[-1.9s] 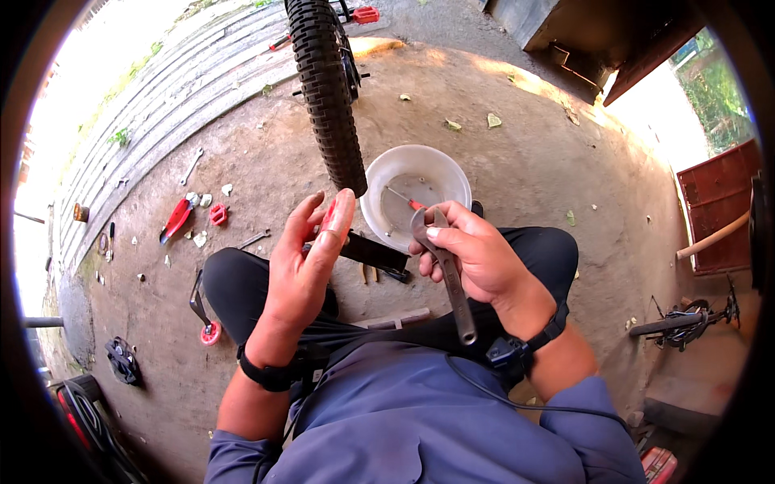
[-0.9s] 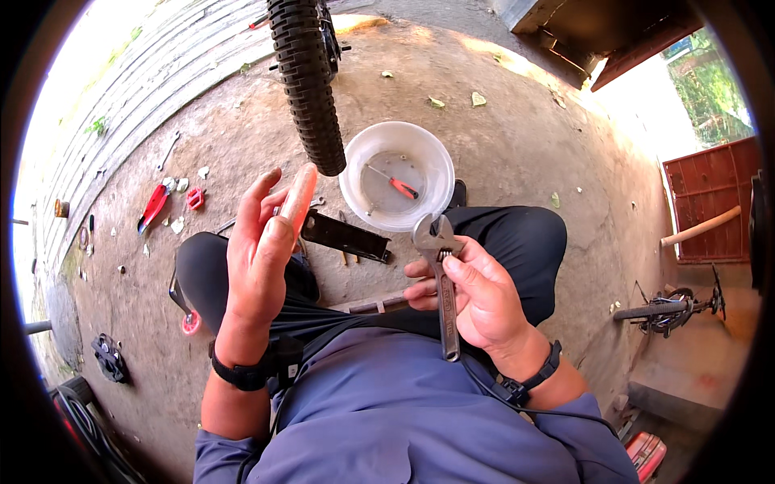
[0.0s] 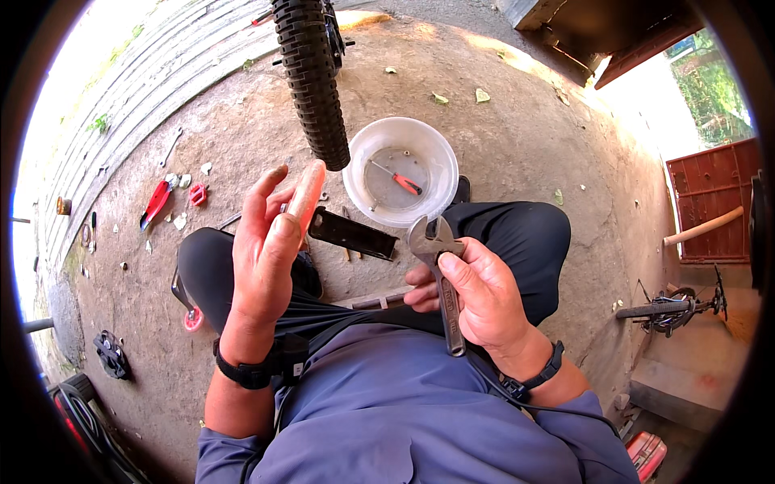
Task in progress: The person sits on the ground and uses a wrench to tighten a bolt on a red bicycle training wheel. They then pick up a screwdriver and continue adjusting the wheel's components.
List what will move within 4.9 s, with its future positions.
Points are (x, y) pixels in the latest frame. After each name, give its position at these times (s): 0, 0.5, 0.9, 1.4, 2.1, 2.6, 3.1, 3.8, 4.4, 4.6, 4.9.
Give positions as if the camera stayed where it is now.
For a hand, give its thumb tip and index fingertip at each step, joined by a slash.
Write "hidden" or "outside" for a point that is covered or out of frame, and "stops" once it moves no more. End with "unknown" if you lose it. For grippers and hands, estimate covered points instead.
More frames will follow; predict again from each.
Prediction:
red training wheel with black bracket: (305, 202) (309, 201) (320, 200) (326, 201) (334, 203) (339, 204) (352, 207) (380, 208) (477, 155) (501, 131) (528, 110)
adjustable wrench: (444, 283) (445, 283) (374, 218) (357, 227) (361, 228) (358, 226) (380, 229) (442, 233) (493, 236) (506, 210) (535, 195)
left hand: (290, 211)/(282, 168) (297, 212)/(286, 167) (300, 201)/(301, 164) (323, 205)/(306, 169) (340, 211)/(330, 182) (347, 205)/(338, 187) (346, 213)/(336, 184) (373, 212)/(355, 181) (137, 227)/(141, 212) (171, 258)/(173, 251) (224, 280)/(225, 281)
right hand: (448, 255)/(429, 252) (448, 252)/(425, 250) (394, 237)/(383, 214) (372, 244)/(361, 220) (374, 244)/(363, 222) (370, 235)/(361, 220) (357, 244)/(362, 193) (360, 244)/(369, 217) (459, 175)/(466, 155) (487, 145)/(489, 144) (520, 123)/(520, 131)

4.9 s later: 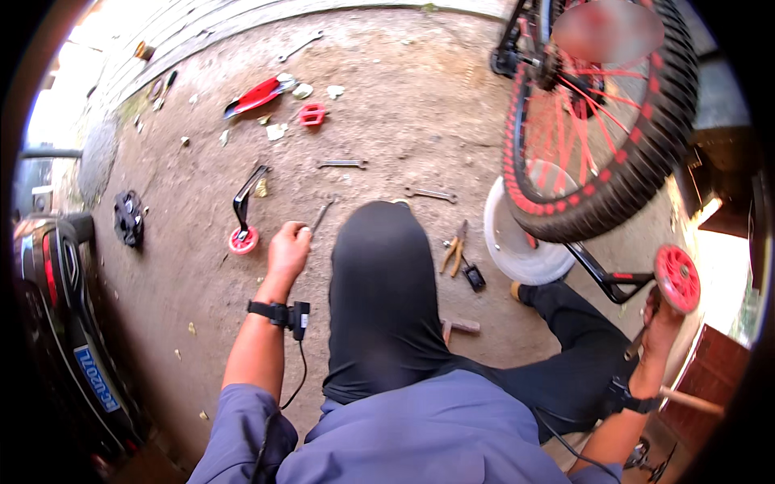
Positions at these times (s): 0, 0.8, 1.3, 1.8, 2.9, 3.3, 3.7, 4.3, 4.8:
red training wheel with black bracket: (677, 278) (689, 246) (696, 225) (655, 257) (637, 348) (620, 381) (602, 397) (592, 398) (576, 391)
adjustable wrench: (634, 345) (648, 318) hidden hidden hidden hidden hidden hidden hidden
open-end wrench: hidden (348, 250) (359, 243) (356, 236) (579, 374) (590, 383) (594, 394) (587, 397) (560, 388)
left hand: (306, 229)/(305, 227) (329, 253)/(327, 251) (348, 250)/(350, 250) (355, 246)/(350, 244) (562, 376)/(590, 358) (562, 381)/(599, 379) (565, 384)/(609, 388) (563, 377)/(607, 390) (537, 369)/(582, 373)
right hand: (666, 286)/(659, 286) (689, 255)/(678, 258) (702, 267)/(691, 265) (699, 276)/(689, 267) (609, 358)/(636, 327) (584, 396)/(619, 358) (561, 417)/(607, 367) (549, 424)/(594, 367) (545, 406)/(574, 365)

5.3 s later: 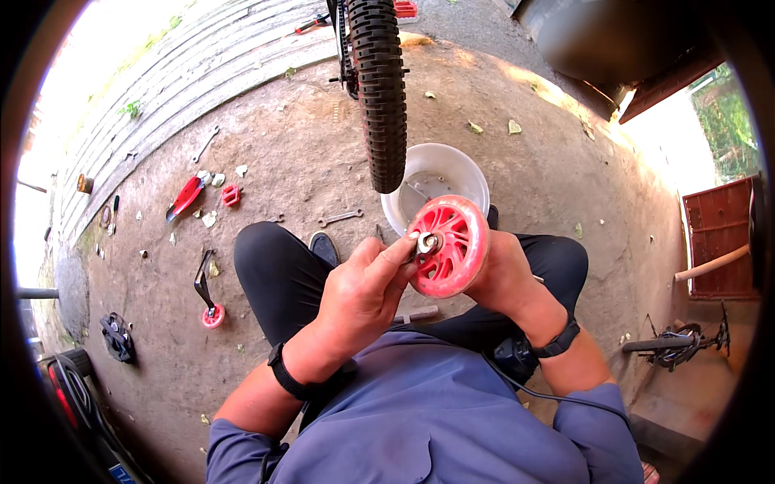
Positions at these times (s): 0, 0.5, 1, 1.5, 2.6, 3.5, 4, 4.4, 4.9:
red training wheel with black bracket: (447, 246) (437, 232) (426, 239) (394, 289) (381, 244) (405, 230) (415, 241) (428, 258) (419, 260)
adjustable wrench: hidden (530, 268) (530, 263) (525, 262) (522, 242) (536, 247) (549, 253) (555, 257) (550, 251)
open-end wrench: (413, 254) (404, 273) (437, 275) (363, 246) (369, 306) (314, 231) (310, 234) (379, 242) (366, 248)
left hand: (408, 271)/(413, 239) (413, 296)/(415, 258) (427, 284)/(442, 264) (365, 202)/(362, 181) (366, 311)/(375, 305) (292, 269)/(311, 257) (349, 269)/(353, 246) (399, 268)/(403, 242) (391, 270)/(394, 249)
right hand: (432, 273)/(435, 234) (427, 250)/(438, 221) (419, 271)/(430, 245) (405, 304)/(412, 270) (404, 267)/(408, 236) (421, 261)/(425, 233) (428, 268)/(431, 239) (431, 287)/(432, 253) (419, 287)/(425, 253)

